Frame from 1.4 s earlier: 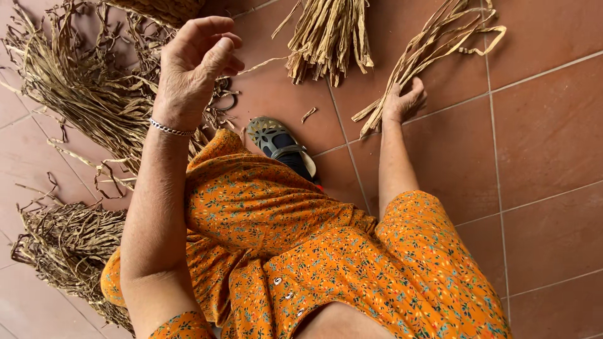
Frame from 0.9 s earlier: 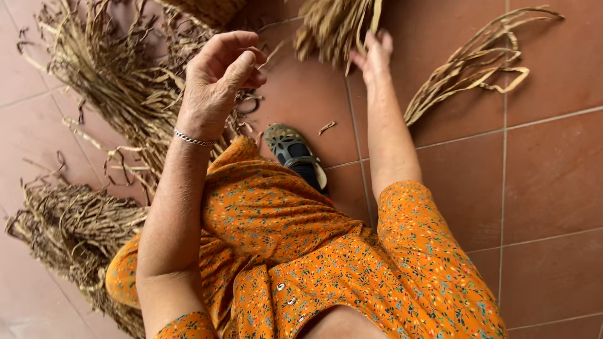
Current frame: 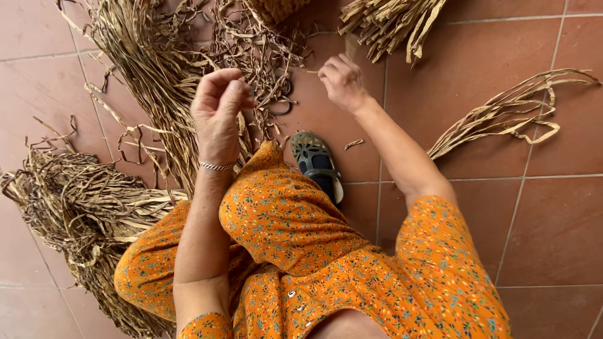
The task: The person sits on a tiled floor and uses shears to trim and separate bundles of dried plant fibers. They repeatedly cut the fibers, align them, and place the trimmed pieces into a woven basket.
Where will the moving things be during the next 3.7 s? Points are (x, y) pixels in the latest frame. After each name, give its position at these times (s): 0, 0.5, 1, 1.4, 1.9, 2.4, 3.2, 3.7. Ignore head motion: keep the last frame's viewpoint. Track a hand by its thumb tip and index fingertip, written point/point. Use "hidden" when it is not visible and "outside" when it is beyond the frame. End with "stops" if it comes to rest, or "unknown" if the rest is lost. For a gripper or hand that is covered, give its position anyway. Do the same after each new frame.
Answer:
single dried fiber strand: (300, 71) (310, 103) (361, 70) hidden hidden hidden hidden hidden
left hand: (245, 84)/(242, 71) (276, 119)/(279, 118) (254, 117)/(254, 108) (235, 126)/(236, 121) (178, 125)/(164, 126) (224, 130)/(207, 125) (191, 126)/(184, 128) (199, 130)/(187, 126)
right hand: (320, 71)/(320, 77) (348, 90)/(352, 91) (453, 91)/(442, 96) (446, 155)/(444, 154) (435, 143)/(433, 148) (417, 93)/(422, 94) (351, 81)/(353, 74) (276, 205)/(275, 199)

